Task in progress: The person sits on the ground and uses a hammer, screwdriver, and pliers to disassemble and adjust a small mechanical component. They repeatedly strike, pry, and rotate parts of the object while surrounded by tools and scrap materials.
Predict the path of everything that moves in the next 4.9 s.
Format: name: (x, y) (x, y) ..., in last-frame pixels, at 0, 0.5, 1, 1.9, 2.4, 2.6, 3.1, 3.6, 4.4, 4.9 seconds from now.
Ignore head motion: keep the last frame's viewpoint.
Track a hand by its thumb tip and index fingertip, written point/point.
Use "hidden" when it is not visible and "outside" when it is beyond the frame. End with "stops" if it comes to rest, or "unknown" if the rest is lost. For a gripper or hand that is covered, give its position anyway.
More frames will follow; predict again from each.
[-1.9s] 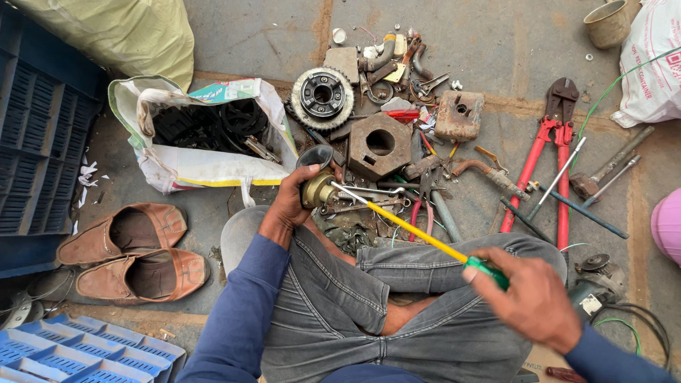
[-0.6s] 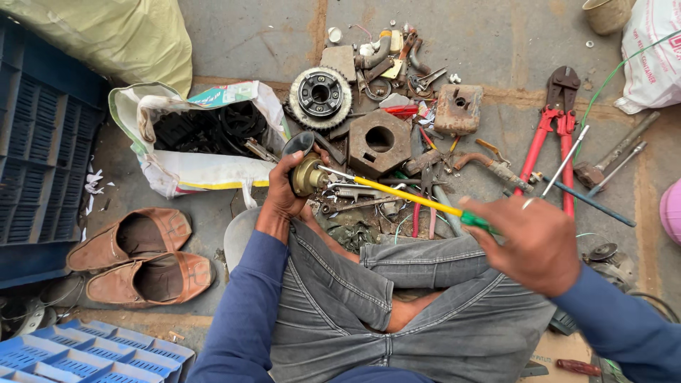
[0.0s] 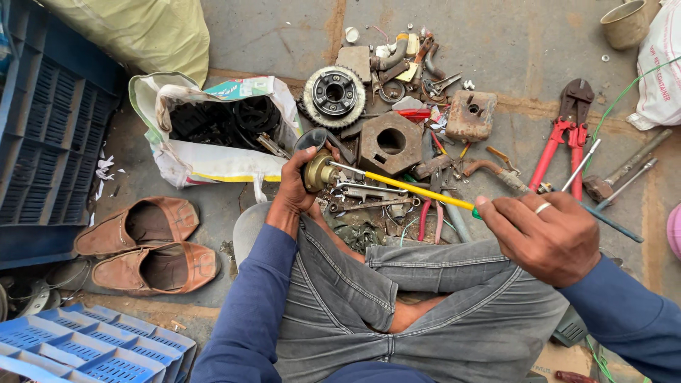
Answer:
yellow screwdriver with green handle: (436, 196) (436, 188) (439, 185) (439, 172) (436, 157) (432, 151) (428, 147) (421, 142) (423, 139) (426, 135)
left hand: (310, 148)/(328, 146) (309, 146)/(328, 144) (311, 146)/(330, 145) (306, 142)/(328, 143) (303, 140)/(328, 141) stops
right hand: (491, 216)/(484, 199) (492, 209)/(488, 191) (484, 204)/(492, 192) (477, 190)/(483, 162) (465, 168)/(456, 141) (455, 159)/(451, 144) (434, 155)/(430, 140) (422, 148)/(422, 139) (413, 146)/(415, 137) (412, 143)/(412, 130)

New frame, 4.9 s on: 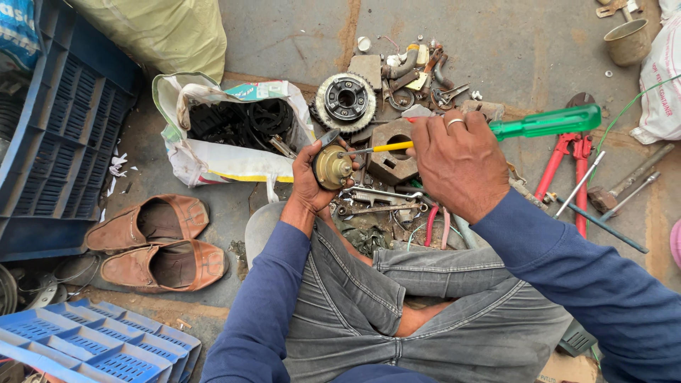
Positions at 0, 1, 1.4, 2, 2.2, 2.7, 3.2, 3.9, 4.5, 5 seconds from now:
yellow screwdriver with green handle: (442, 139) (444, 140) (451, 145) (498, 231) (499, 233) (512, 232) (470, 212) (410, 236) (415, 239) (438, 211)
brass and black mechanical component: (333, 164) (333, 162) (341, 160) (370, 156) (384, 154) (362, 150) (355, 148) (351, 144) stops
left hand: (316, 140)/(345, 141) (317, 139)/(345, 140) (327, 150)/(348, 141) (384, 171)/(362, 128) (394, 173)/(384, 128) (364, 137)/(357, 127) (324, 132)/(366, 139) (325, 132)/(364, 131) stops
right hand: (428, 146)/(428, 134) (429, 154)/(434, 148) (445, 151)/(437, 136) (500, 255)/(501, 231) (499, 254)/(501, 233) (504, 246)/(498, 227) (447, 265)/(439, 243) (429, 290)/(431, 260) (429, 292)/(433, 262) (438, 264)/(442, 244)

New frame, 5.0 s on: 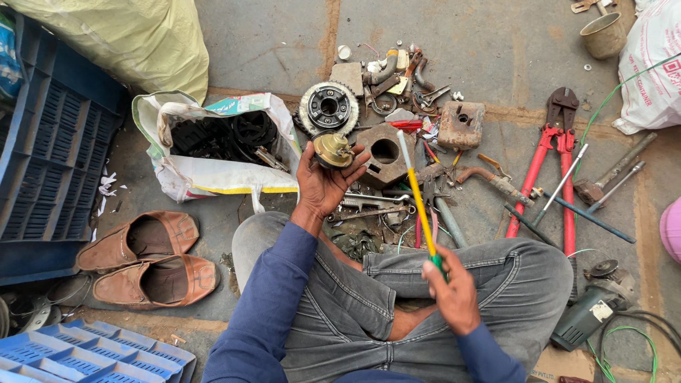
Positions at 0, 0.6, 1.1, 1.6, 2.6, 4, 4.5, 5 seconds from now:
yellow screwdriver with green handle: (422, 213) (422, 184) (433, 183) stops
brass and black mechanical component: (334, 151) (337, 158) (340, 157) (342, 156) (356, 174) (372, 180) (372, 184) (375, 188)
pliers with red and pink handles: (428, 207) (428, 207) (428, 207) (427, 205) (399, 226) (398, 225) (397, 228) (397, 232)
left hand: (308, 142)/(348, 140) (313, 148)/(348, 140) (318, 152)/(347, 141) (320, 152)/(351, 140) (339, 150)/(371, 158) (368, 175)/(380, 167) (368, 180)/(380, 170) (373, 181)/(373, 178)
right hand: (426, 265)/(430, 245) (427, 219)/(435, 205) (437, 209)/(452, 202) (428, 213)/(435, 210) (409, 264)/(397, 244) (404, 251)/(399, 238) (396, 249)/(389, 241) (396, 258)/(392, 246)

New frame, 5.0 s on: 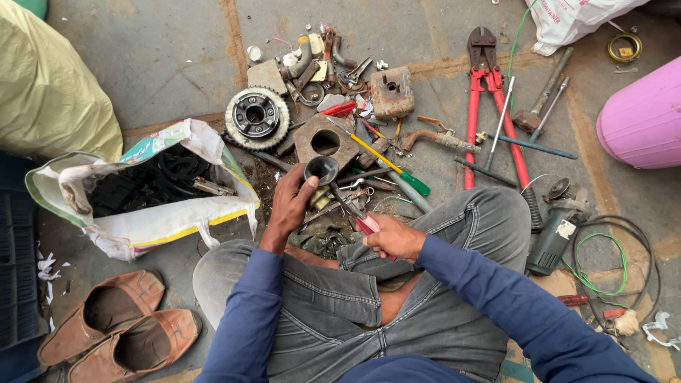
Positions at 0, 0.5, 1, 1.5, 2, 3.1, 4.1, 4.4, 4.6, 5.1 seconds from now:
brass and black mechanical component: (320, 183) (319, 184) (297, 185) (300, 189) (304, 200) (312, 219) (332, 217) (328, 174) (325, 160) (355, 147)
pliers with red and pink handles: (359, 217) (361, 214) (363, 226) (354, 234) (355, 245) (350, 258) (403, 210) (401, 207) (396, 210) (376, 206)
left hand: (315, 178)/(318, 173) (312, 177)/(316, 171) (271, 164)/(305, 167) (281, 171)/(311, 165) (289, 182)/(306, 184) (304, 191)/(296, 209) (329, 219)/(321, 208) (328, 176)/(325, 175) (324, 170)/(317, 157) (325, 171)/(315, 150)
right hand: (365, 243)/(359, 232) (372, 230)/(369, 215) (366, 246)/(357, 240) (366, 258)/(347, 249) (380, 275)/(350, 259) (351, 286)/(342, 278) (392, 226)/(390, 216) (390, 227)/(386, 213) (387, 236)/(381, 211) (366, 222)/(364, 211)

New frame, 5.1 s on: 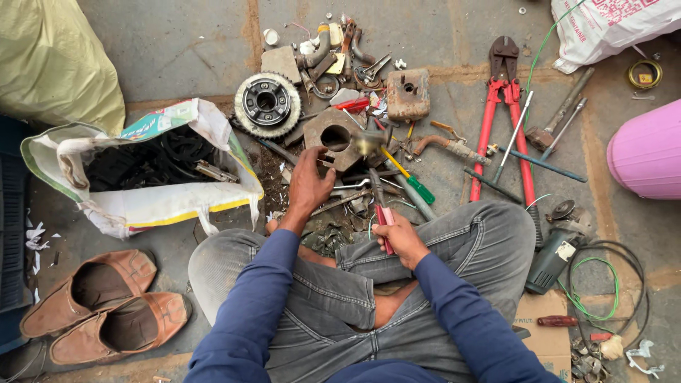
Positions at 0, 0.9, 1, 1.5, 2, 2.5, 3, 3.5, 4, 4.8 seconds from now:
yellow screwdriver with green handle: (398, 166) (398, 166) (398, 166) (398, 166) (398, 166) (398, 166) (398, 166) (393, 157) (412, 173) (383, 204)
brass and black mechanical component: (367, 146) (362, 149) (346, 141) (341, 133) (338, 128) (332, 128) (327, 129) (323, 132) (319, 125) (318, 124)
pliers with red and pink handles: (381, 207) (385, 198) (384, 198) (375, 203) (363, 203) (349, 201) (347, 207) stops
left hand: (334, 168)/(325, 145) (362, 158)/(347, 132) (348, 153)/(331, 125) (344, 144)/(331, 116) (337, 146)/(319, 121) (307, 120)/(318, 110) (299, 117)/(310, 109) (297, 119)/(307, 112) (328, 134)/(309, 115) (332, 137)/(311, 121)
right hand: (369, 223)/(369, 211) (364, 219)/(365, 214) (364, 221)/(364, 213) (366, 225)/(365, 215) (358, 224)/(369, 199) (351, 234)/(370, 197) (351, 227)/(368, 202) (404, 183)/(419, 172) (441, 221)/(446, 199) (423, 252)/(417, 227)

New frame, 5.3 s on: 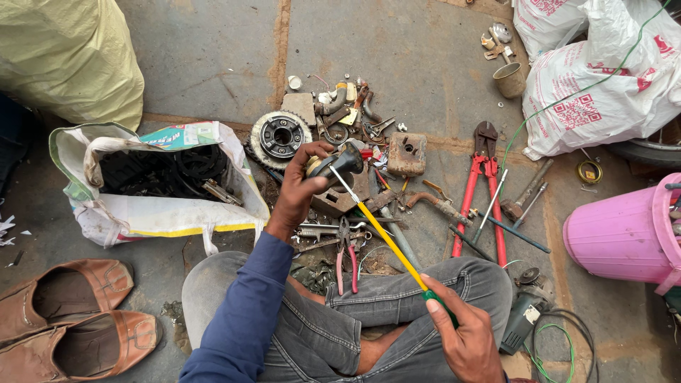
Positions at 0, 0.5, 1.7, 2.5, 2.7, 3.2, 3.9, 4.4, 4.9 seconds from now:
yellow screwdriver with green handle: (399, 253) (381, 259) (370, 263) (378, 266) (384, 257) (382, 266) (379, 258) (375, 255) (373, 250)
brass and black mechanical component: (335, 165) (321, 167) (315, 173) (318, 175) (317, 175) (317, 176) (318, 178) stops
left hand: (325, 178)/(323, 162) (307, 157)/(310, 149) (301, 157)/(311, 162) (303, 175)/(314, 169) (304, 174)/(311, 168) (307, 179)/(314, 173) (308, 181)/(314, 174) (310, 180)/(315, 173) (314, 179)/(319, 173)
right hand: (429, 303)/(426, 277) (416, 305)/(411, 281) (402, 301)/(387, 281) (413, 303)/(395, 310) (410, 299)/(414, 282) (413, 306)/(401, 304) (398, 299)/(404, 287) (388, 288)/(392, 278) (388, 275)/(381, 273)

